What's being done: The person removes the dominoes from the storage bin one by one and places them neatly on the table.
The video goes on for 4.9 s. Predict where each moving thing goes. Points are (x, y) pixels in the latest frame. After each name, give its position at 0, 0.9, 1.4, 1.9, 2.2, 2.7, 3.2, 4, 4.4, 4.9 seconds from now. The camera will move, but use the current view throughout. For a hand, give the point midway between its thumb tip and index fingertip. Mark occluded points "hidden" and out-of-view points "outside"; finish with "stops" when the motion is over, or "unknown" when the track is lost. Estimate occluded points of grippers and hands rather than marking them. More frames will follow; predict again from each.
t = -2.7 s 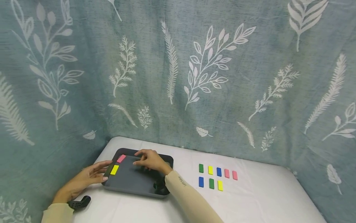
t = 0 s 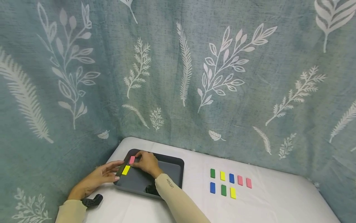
pink domino: (132, 160) (138, 159) (158, 159) (182, 168) (197, 178) (224, 188) (238, 193) (242, 196) stops
right hand: (139, 159) (145, 158) (165, 158) (188, 168) (203, 176) (228, 186) (242, 191) (247, 192) (237, 180) (207, 164)

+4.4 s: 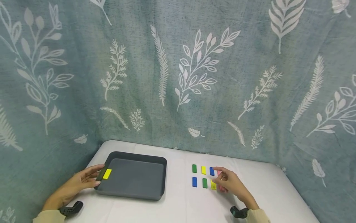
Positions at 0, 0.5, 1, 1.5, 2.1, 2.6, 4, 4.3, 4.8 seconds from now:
yellow domino: (107, 174) (107, 174) (107, 174) (107, 174) (107, 174) (107, 174) (110, 166) (114, 165) (131, 160)
right hand: (216, 172) (188, 160) (155, 159) (136, 162) (125, 165) (119, 168) (117, 163) (121, 162) (137, 159)

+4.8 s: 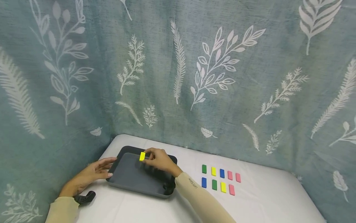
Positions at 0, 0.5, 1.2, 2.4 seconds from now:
yellow domino: (142, 156) (165, 158) (200, 172) (242, 189)
right hand: (149, 155) (170, 158) (205, 170) (245, 189)

